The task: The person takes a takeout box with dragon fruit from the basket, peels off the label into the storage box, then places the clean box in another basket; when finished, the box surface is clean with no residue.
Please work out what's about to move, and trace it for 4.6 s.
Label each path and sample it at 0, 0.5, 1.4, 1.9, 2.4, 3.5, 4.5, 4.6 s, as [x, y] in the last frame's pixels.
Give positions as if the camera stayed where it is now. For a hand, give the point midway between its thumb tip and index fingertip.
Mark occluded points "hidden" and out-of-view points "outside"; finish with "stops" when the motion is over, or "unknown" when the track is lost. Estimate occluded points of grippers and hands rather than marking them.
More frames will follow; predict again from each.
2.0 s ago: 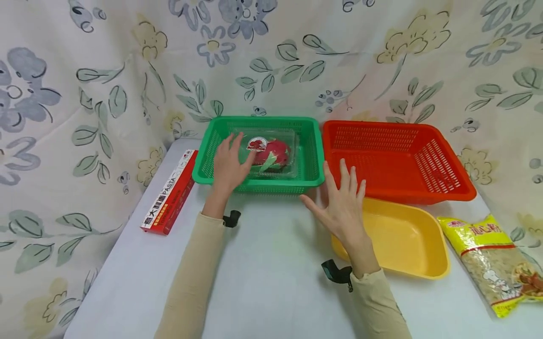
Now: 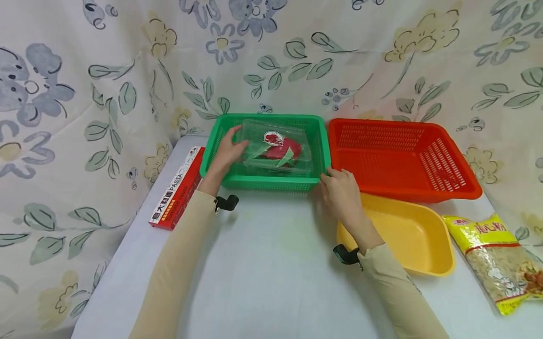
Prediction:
clear takeout box with dragon fruit: [274, 147] [273, 146] [245, 162] [249, 209] [265, 227] [281, 227] stops
round red and white label sticker: [273, 138] [271, 136] [237, 148] [240, 196] [259, 215] [275, 216] stops
left hand: [244, 132] [239, 128] [190, 145] [194, 190] [219, 211] [238, 218] [246, 216] [251, 213]
right hand: [320, 180] [319, 181] [320, 183] [320, 183] [320, 182] [307, 189] [276, 213] [276, 213]

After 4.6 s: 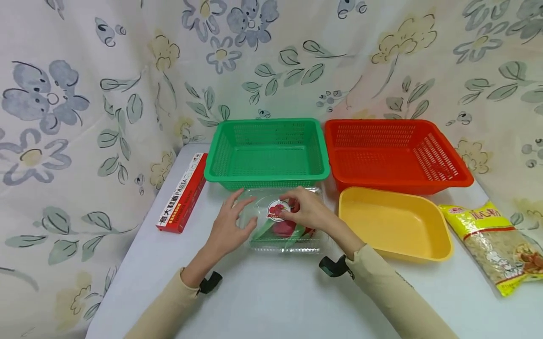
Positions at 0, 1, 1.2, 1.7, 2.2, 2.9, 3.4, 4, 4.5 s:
clear takeout box with dragon fruit: [282, 220] [285, 221] [285, 221] [287, 225] [289, 224] stops
round red and white label sticker: [277, 210] [279, 212] [280, 212] [282, 217] [285, 216] [290, 216] [315, 203] [364, 196] [373, 205]
left hand: [254, 209] [266, 211] [267, 212] [268, 214] stops
right hand: [277, 208] [281, 205] [283, 208] [286, 214] [288, 212] [292, 207] [319, 196] [368, 188] [376, 198]

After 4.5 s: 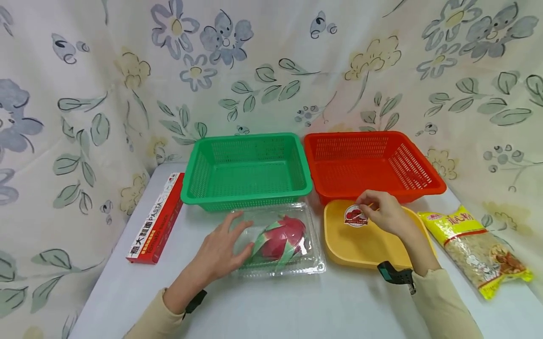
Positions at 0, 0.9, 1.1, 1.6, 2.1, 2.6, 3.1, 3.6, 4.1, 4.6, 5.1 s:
round red and white label sticker: [356, 217] [359, 231] [359, 231] [358, 235] stops
right hand: [359, 209] [358, 224] [358, 226] [359, 231] [355, 233] [351, 231] [350, 232] [349, 230] [348, 226] [351, 232] [353, 236]

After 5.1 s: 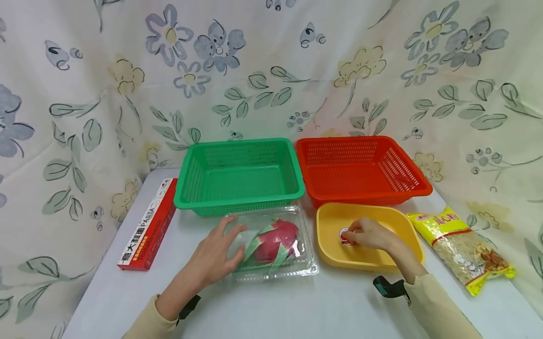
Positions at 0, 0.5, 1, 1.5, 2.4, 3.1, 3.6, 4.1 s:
clear takeout box with dragon fruit: [269, 243] [268, 244] [268, 244] [266, 246] [254, 251] [252, 229] [276, 201] [319, 158]
left hand: [244, 238] [244, 236] [221, 235] [221, 237] [208, 246] [197, 220] [227, 191] [275, 146]
right hand: [345, 237] [346, 236] [358, 222] [370, 207] [372, 206] [372, 208] [373, 209] [376, 207]

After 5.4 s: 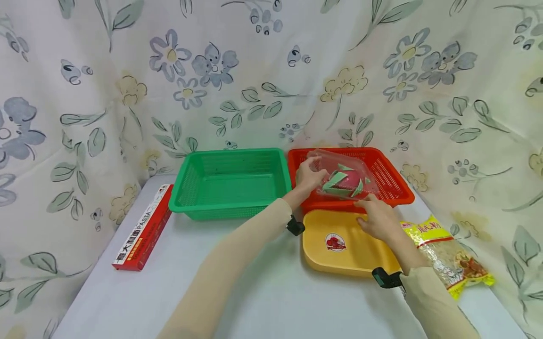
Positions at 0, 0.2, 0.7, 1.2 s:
left hand: [324, 164] [325, 168] [323, 169] [318, 176]

